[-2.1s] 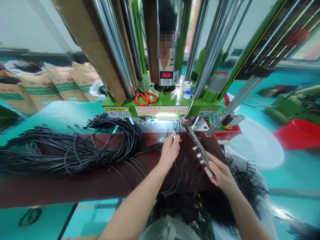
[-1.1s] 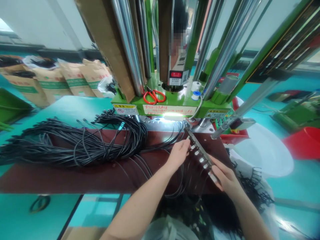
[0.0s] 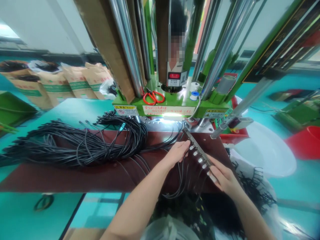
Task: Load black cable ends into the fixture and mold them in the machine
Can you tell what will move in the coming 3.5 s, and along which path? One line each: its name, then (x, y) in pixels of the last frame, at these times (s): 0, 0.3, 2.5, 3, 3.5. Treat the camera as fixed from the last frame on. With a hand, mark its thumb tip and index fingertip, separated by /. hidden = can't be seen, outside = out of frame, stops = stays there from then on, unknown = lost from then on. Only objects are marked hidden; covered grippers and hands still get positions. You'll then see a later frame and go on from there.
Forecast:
left hand: (190, 141)/(186, 151) (197, 155)/(193, 160) unknown
right hand: (210, 165)/(205, 156) (211, 165)/(206, 155) (215, 156)/(212, 157) stops

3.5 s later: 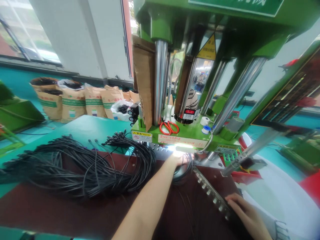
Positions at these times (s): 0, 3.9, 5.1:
small bunch of black cables: hidden (192, 161) (170, 210)
right hand: (229, 201)/(226, 202) (200, 131)/(197, 134) (200, 150)/(199, 150)

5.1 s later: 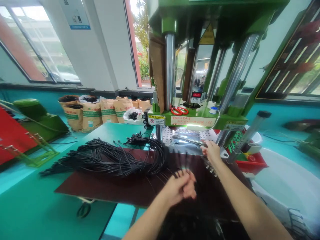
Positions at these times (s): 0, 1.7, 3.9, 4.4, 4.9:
metal fixture bar with connector slots: (211, 168) (215, 163) (191, 137) hidden hidden
metal fixture bar with connector slots: (191, 141) (205, 154) hidden hidden hidden
left hand: (187, 172)/(192, 178) (210, 204)/(204, 194) unknown
right hand: (205, 141)/(204, 141) (235, 171)/(230, 170) (197, 135)/(196, 136) (197, 135)/(195, 135) (195, 134)/(193, 134)

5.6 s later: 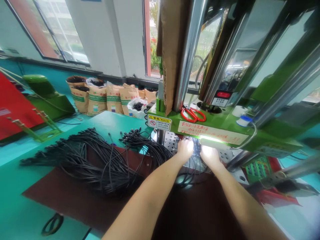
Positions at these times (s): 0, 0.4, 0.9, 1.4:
left hand: (189, 145)/(189, 143) (195, 145)/(194, 144) (196, 146)/(195, 147) (195, 143)/(194, 140)
right hand: (205, 149)/(202, 147) (200, 145)/(197, 144) (197, 144)/(197, 144) unknown

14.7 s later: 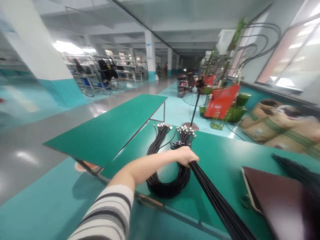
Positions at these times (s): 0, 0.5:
long bundle of black cables with metal plugs: (213, 193) outside
left hand: (191, 166)/(192, 164) (256, 139)/(258, 140)

